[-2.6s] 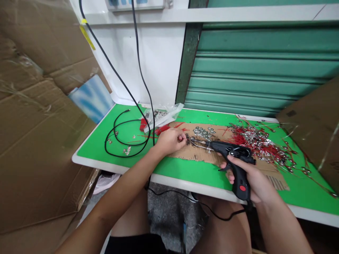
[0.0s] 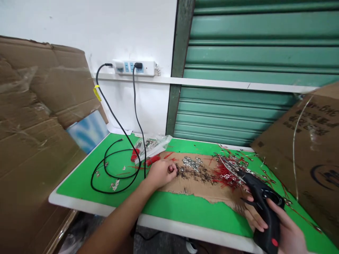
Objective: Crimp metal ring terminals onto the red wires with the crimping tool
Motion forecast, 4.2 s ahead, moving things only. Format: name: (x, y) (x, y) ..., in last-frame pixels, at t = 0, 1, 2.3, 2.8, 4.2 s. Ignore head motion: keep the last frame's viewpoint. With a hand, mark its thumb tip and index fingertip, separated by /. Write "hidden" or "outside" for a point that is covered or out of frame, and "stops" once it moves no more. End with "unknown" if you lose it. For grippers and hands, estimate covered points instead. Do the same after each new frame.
black soldering gun: (263, 199) (270, 204) (268, 204) (268, 204) (263, 202)
left hand: (174, 172)/(175, 172) (174, 172)/(176, 173) (195, 172)/(194, 174) (196, 188)/(199, 183) unknown
right hand: (263, 201)/(250, 193) (272, 204)/(257, 191) (273, 203)/(261, 194) (272, 203)/(258, 193) (268, 200)/(253, 192)

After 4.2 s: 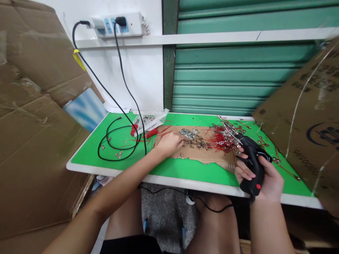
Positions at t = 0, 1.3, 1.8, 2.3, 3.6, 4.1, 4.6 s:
bundle of red wires: (151, 133) (157, 127) (122, 123) (120, 124) outside outside outside
bundle of red wires: (134, 130) (134, 130) (134, 130) (126, 123) outside outside outside

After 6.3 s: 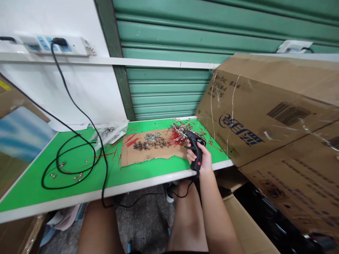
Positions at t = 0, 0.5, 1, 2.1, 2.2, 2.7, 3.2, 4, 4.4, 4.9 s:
black soldering gun: (195, 144) (194, 143) (193, 143) (192, 143) (192, 143) (195, 143) (191, 144) (189, 144) (186, 143) (171, 145)
bundle of red wires: hidden (173, 207) (74, 147) (41, 139) (48, 132) (142, 122) (142, 127) (139, 129) stops
bundle of red wires: hidden (185, 219) (83, 144) (97, 142) stops
right hand: (195, 143)/(191, 140) (195, 142)/(191, 139) (193, 142)/(186, 140) (192, 143)/(186, 141) (192, 143)/(186, 141) (195, 142)/(189, 140) (193, 143)/(186, 141) (189, 144)/(185, 142) (184, 144)/(183, 141) (167, 145)/(165, 153)

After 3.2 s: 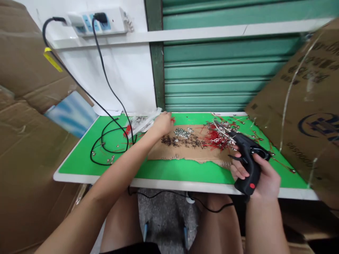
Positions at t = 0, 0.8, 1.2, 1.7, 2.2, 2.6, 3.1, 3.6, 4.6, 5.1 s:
black soldering gun: (247, 155) (241, 153) (237, 151) (212, 150) (211, 152) stops
left hand: (170, 121)/(171, 118) (160, 134)/(161, 138) (160, 130)/(161, 132) (164, 142)/(166, 143) (168, 145)/(168, 145) stops
right hand: (252, 154)/(236, 148) (240, 153)/(232, 148) (234, 152)/(229, 147) (206, 148)/(201, 157) (204, 149)/(202, 160) (202, 150)/(204, 160) (202, 150)/(201, 161) stops

